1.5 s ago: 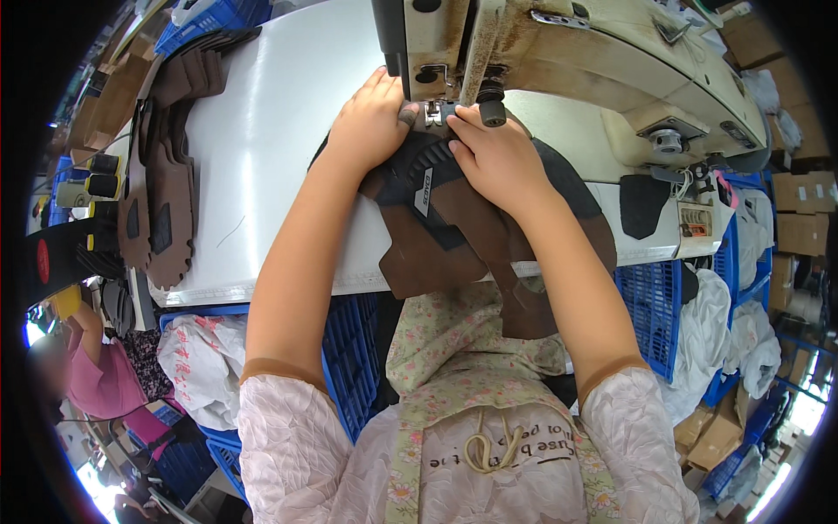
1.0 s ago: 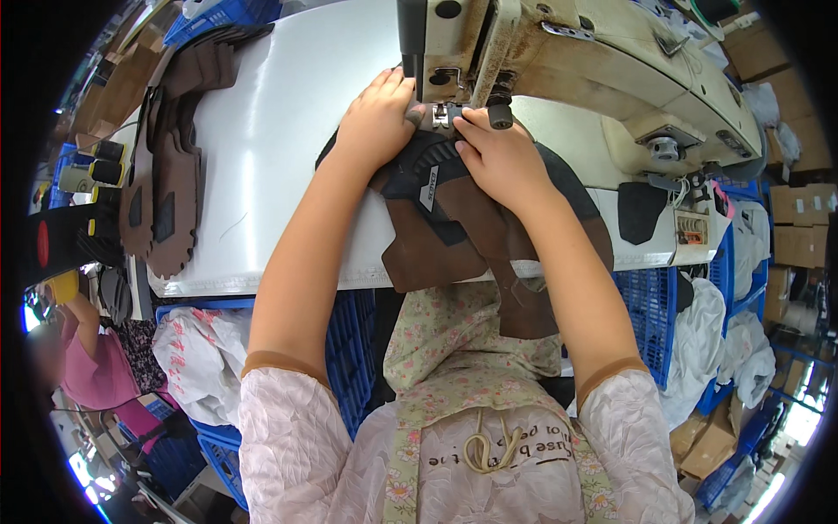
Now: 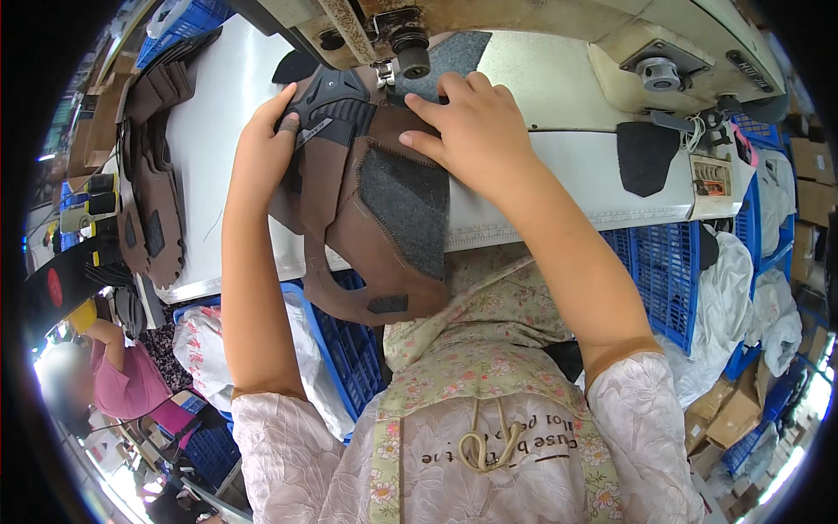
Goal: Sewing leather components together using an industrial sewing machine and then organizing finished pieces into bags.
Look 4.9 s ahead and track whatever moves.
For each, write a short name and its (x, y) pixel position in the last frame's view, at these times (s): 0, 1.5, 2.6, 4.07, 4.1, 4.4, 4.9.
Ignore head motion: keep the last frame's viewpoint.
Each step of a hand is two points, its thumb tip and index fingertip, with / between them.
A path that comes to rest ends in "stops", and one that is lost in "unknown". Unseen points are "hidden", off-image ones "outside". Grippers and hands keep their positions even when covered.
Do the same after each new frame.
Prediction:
flat brown and black leather shoe upper: (367, 177) (337, 151) (336, 151) (346, 138) (345, 138) (343, 142) (332, 138)
left hand: (293, 115)/(292, 85) (413, 157)/(408, 129) (425, 157)/(421, 145) (435, 124)/(430, 124) (435, 124)/(430, 124) (440, 142)/(442, 110) (285, 274)/(297, 219)
right hand: (408, 139)/(415, 101) (424, 104)/(411, 91) (427, 102)/(413, 88) (433, 82)/(426, 70) (433, 82)/(427, 70) (434, 80)/(430, 69) (429, 85)/(418, 69)

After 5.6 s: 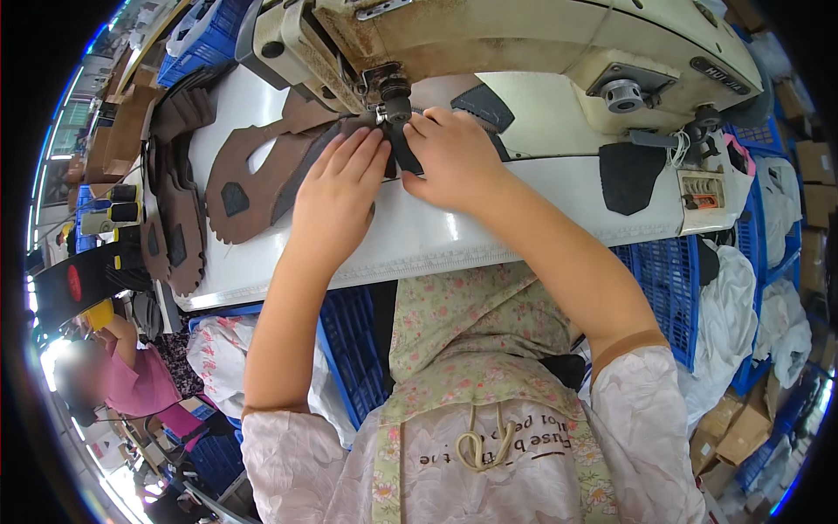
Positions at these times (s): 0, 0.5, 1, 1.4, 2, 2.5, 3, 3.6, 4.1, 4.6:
flat brown and black leather shoe upper: (314, 138) (312, 141) (317, 134) (313, 133) (309, 130) (311, 122) (309, 125) (310, 117) (305, 112) (307, 107)
left hand: (360, 192)/(381, 145) (362, 177)/(378, 145) (350, 175)/(375, 146) (355, 171)/(375, 143) (358, 172)/(378, 142) (361, 174)/(380, 141) (351, 171)/(377, 137) (347, 163)/(380, 135) (334, 155)/(370, 130) (331, 151)/(371, 127)
right hand: (411, 171)/(411, 133) (423, 160)/(400, 142) (430, 158)/(405, 142) (434, 153)/(403, 137) (435, 154)/(408, 138) (440, 156)/(413, 136) (441, 155)/(412, 135) (438, 144)/(416, 123) (443, 161)/(425, 151) (433, 154)/(423, 144)

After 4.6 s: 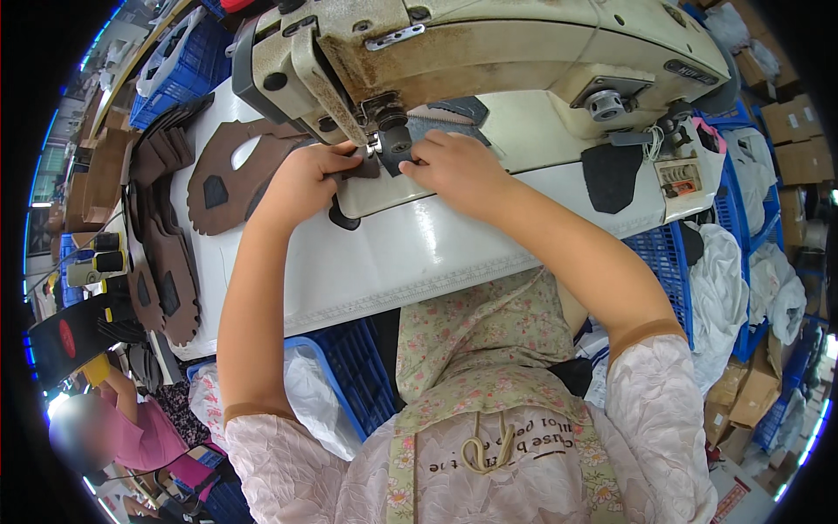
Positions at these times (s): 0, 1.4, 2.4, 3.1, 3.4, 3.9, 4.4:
flat brown and black leather shoe upper: (291, 141) (279, 138) (275, 139) (272, 137) (267, 143) stops
left hand: (319, 185)/(357, 157) (331, 172)/(353, 150) (338, 157)/(355, 138) (336, 157)/(355, 137) (331, 161)/(356, 139) stops
right hand: (421, 178)/(410, 169) (399, 168)/(409, 162) (393, 157)/(393, 147) (399, 156)/(401, 154) (398, 154)/(401, 153) stops

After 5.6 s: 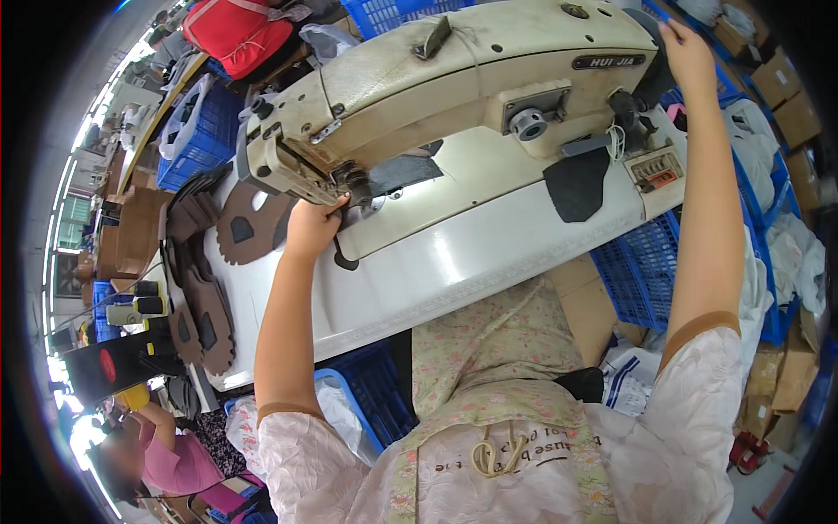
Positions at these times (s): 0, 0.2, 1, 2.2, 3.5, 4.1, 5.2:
flat brown and black leather shoe upper: (272, 220) (272, 219) (264, 227) (282, 198) (282, 160) (279, 161) (152, 287)
orange thread snips: hidden hidden (656, 160) (331, 262) (352, 208) (350, 185) (364, 296)
left hand: (332, 215)/(344, 196) (332, 215)/(345, 196) (317, 214)/(332, 194) (361, 195)/(362, 188) (324, 162)/(326, 139) (322, 165)/(324, 141) (74, 261)/(64, 236)
right hand: (659, 21)/(670, 17) (670, 54)/(678, 48) (663, 165)/(658, 154) (335, 262)/(328, 190) (349, 185)/(339, 194) (353, 164)/(337, 172) (334, 281)/(322, 287)

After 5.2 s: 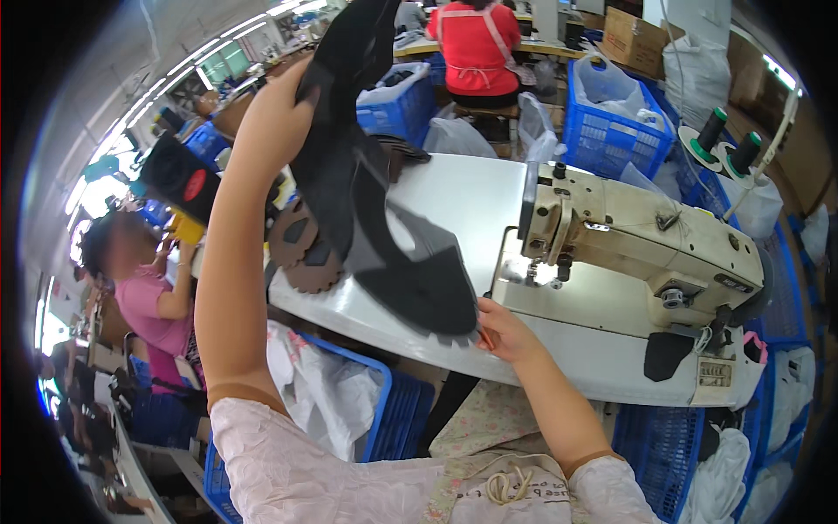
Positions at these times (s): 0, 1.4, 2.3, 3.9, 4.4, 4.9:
flat brown and black leather shoe upper: (356, 183) (273, 508) (253, 501) (288, 504) (291, 509) (302, 502)
orange thread snips: (486, 335) (412, 398) (369, 413) (312, 467) (302, 470) (313, 457)
left hand: (313, 86)/(319, 59) (253, 489)/(248, 457) (261, 508)/(255, 494) (290, 522)/(283, 511) (290, 522)/(282, 512) outside/(298, 511)
right hand: (476, 308)/(457, 305) (401, 396)/(382, 352) (361, 409)/(343, 380) (310, 479)/(303, 459) (302, 480)/(292, 464) (320, 467)/(314, 453)

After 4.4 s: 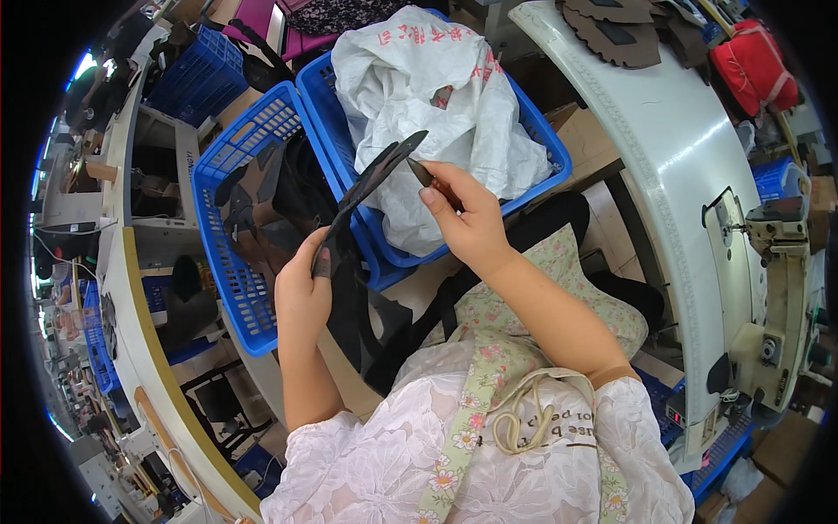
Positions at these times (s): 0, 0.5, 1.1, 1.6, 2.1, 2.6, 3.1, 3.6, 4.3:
flat brown and black leather shoe upper: (343, 229) (374, 228) (376, 233) (304, 236) (339, 186) (339, 183) (161, 332) (171, 197) hidden
orange thread snips: (435, 185) (490, 179) (502, 147) (475, 240) (404, 289) (373, 248) hidden hidden hidden
brown shoe upper with black-lined tongue: (278, 245) (278, 245) (278, 245) (278, 245) (278, 245) (278, 245) (320, 270) (319, 264) (525, 188)
left hand: (326, 248)/(323, 227) (343, 281)/(358, 239) (355, 283)/(365, 244) (279, 131)/(290, 113) (294, 95)/(300, 88) (304, 93)/(310, 89) (94, 328)/(84, 314) (163, 197)/(162, 199) (420, 118)/(469, 120)
right hand: (422, 198)/(423, 168) (497, 198)/(488, 175) (499, 162)/(491, 144) (477, 261)/(455, 196) (407, 305)/(377, 269) (378, 270)/(369, 237) (340, 225)/(346, 227) (351, 232)/(356, 214) (624, 233)/(626, 191)

